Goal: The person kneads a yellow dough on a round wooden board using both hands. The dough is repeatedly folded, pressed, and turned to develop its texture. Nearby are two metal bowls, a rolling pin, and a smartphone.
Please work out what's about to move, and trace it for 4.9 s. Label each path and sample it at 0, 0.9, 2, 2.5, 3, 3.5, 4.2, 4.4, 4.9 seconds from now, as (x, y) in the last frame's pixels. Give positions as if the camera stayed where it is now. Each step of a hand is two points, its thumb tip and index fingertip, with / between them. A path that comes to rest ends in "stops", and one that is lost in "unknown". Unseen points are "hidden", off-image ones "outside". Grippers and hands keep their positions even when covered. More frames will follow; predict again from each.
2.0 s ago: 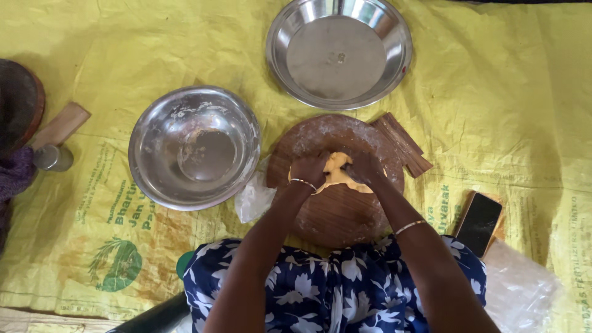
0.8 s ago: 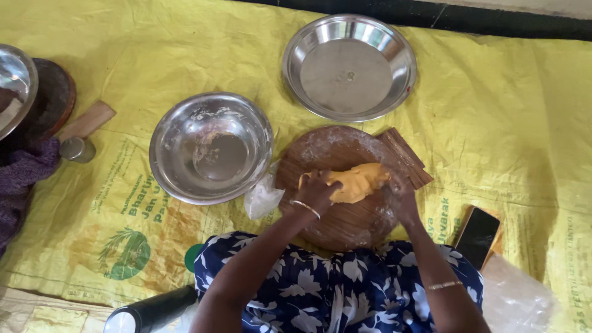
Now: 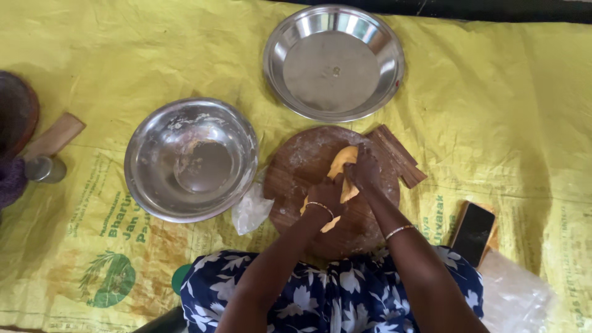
yellow dough: (340, 180) (342, 186) (343, 176) (343, 175) (340, 172) (348, 167) (336, 184) (337, 183) (337, 179)
left hand: (345, 204)/(339, 177) (345, 194)/(328, 176) (345, 187)/(326, 143) (333, 165)/(334, 148) (338, 172)/(327, 149) (328, 181)/(338, 162) (336, 184)/(323, 157) (332, 175)/(324, 156) (326, 169)/(322, 151)
right hand: (348, 166)/(360, 144) (341, 194)/(357, 163) (348, 163)/(352, 141) (334, 201)/(347, 166) (353, 171)/(348, 144) (363, 192)/(360, 178) (333, 185)/(339, 157) (341, 174)/(341, 153) (339, 166)/(344, 146)

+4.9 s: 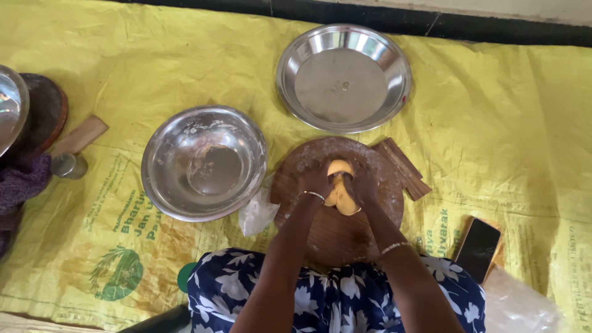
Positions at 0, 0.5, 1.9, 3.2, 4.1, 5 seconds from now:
yellow dough: (341, 187) (340, 188) (341, 188) (344, 201) (346, 188) (334, 186)
left hand: (331, 177)/(328, 159) (336, 207)/(329, 166) (328, 193)/(314, 158) (343, 195)/(344, 163) (337, 171)/(341, 154) (339, 216)/(356, 200)
right hand: (344, 174)/(349, 155) (343, 198)/(354, 165) (348, 190)/(356, 159) (351, 199)/(352, 183) (354, 174)/(365, 151) (380, 203)/(369, 192)

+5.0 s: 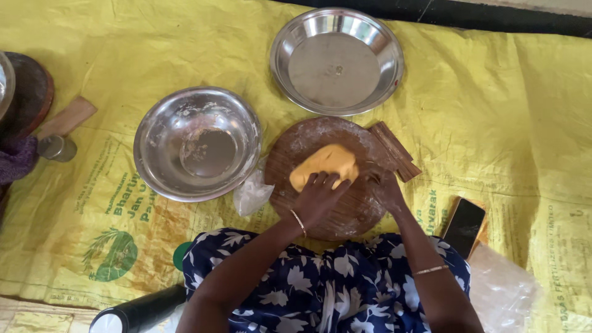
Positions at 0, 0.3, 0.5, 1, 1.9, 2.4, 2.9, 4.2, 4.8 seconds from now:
yellow dough: (326, 166) (336, 180) (333, 180) (336, 180) (334, 177) (334, 172) (333, 176) (331, 173) (330, 171)
left hand: (330, 196)/(347, 180) (335, 193)/(330, 160) (338, 197)/(328, 157) (331, 190)/(330, 164) (333, 186)/(314, 165) (334, 184)/(313, 161) stops
right hand: (370, 184)/(360, 174) (350, 171)/(360, 163) (331, 175)/(346, 159) (347, 156)/(355, 143) (325, 157)/(342, 138) (335, 144)/(351, 128) (338, 188)/(349, 154) (327, 169)/(348, 142) (333, 153)/(352, 138)

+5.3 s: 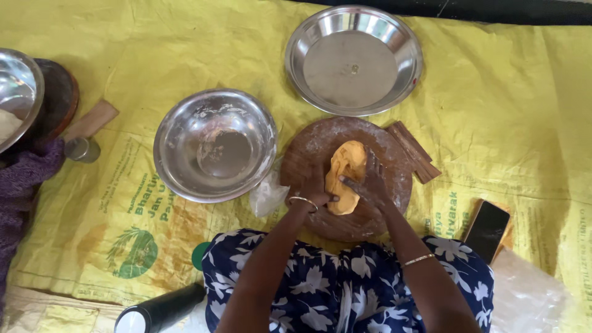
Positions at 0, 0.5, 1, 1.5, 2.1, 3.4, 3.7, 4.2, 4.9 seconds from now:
yellow dough: (346, 177) (340, 176) (340, 169) (340, 171) (341, 156) (333, 181) (340, 186) (337, 181) (333, 183)
left hand: (337, 200)/(317, 160) (334, 200)/(327, 182) (331, 186)/(322, 176) (327, 177)/(317, 168) (327, 170)/(325, 171) (333, 175)/(324, 155) (339, 175)/(339, 149) (330, 162)/(332, 145) (324, 187)/(327, 148)
right hand: (339, 178)/(368, 143) (344, 160)/(362, 136) (342, 158)/(366, 132) (335, 191)/(356, 153) (344, 156)/(369, 131) (342, 165)/(346, 153) (340, 174)/(348, 151) (335, 158)/(336, 140) (333, 186)/(344, 150)

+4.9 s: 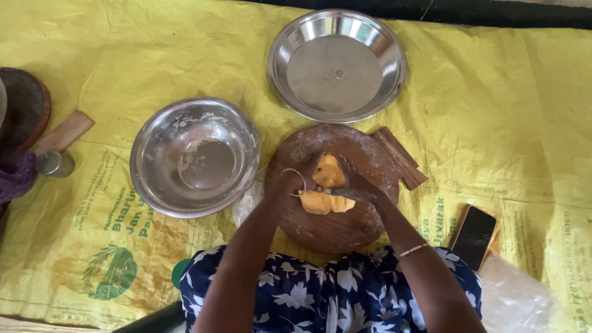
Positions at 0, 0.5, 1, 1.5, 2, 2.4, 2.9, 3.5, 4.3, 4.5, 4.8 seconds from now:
yellow dough: (327, 187) (331, 180) (332, 185) (331, 175) (345, 168) (347, 199) (346, 190) (344, 171) (346, 196) (346, 196) (349, 200)
round wooden board: (331, 189) (331, 189) (331, 189) (331, 189) (331, 189) (331, 189) (331, 189) (331, 189) (333, 192) (338, 201) (343, 204)
left hand: (318, 190)/(322, 150) (323, 164)/(321, 146) (319, 202)/(328, 156) (323, 169)/(320, 147) (326, 169)/(333, 144) (336, 197)/(328, 165) (343, 182)/(337, 160) (338, 154)/(332, 150) (293, 185)/(272, 162) (302, 191)/(289, 170) (341, 219)/(333, 171)
right hand: (327, 190)/(339, 152) (332, 169)/(341, 146) (331, 204)/(341, 157) (329, 169)/(341, 146) (353, 173)/(357, 150) (375, 186)/(376, 179) (345, 173)/(355, 158) (344, 144)/(356, 144) (385, 187)/(402, 166) (385, 186)/(397, 165) (354, 213)/(359, 164)

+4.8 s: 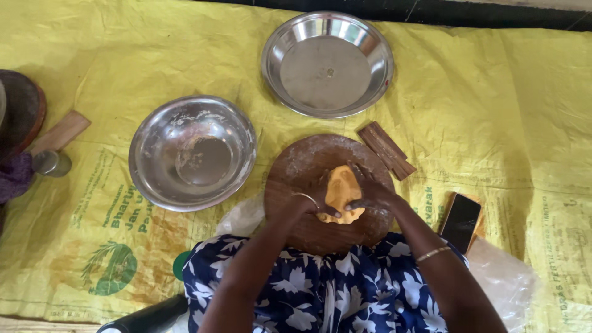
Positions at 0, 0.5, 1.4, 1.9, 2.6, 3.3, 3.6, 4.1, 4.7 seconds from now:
yellow dough: (341, 194) (342, 183) (350, 177) (339, 189) (333, 182) (340, 178) (337, 175) (339, 177) (338, 180)
left hand: (335, 216)/(326, 171) (339, 186)/(332, 163) (335, 191)/(339, 165) (336, 181)/(332, 164) (328, 152)/(322, 169) (333, 180)/(323, 163) (339, 198)/(330, 189) (335, 190)/(330, 187) (337, 192)/(329, 188)
right hand: (347, 209)/(350, 162) (340, 175)/(348, 151) (353, 192)/(352, 164) (337, 202)/(336, 163) (338, 174)/(345, 163) (342, 180)/(352, 167) stops

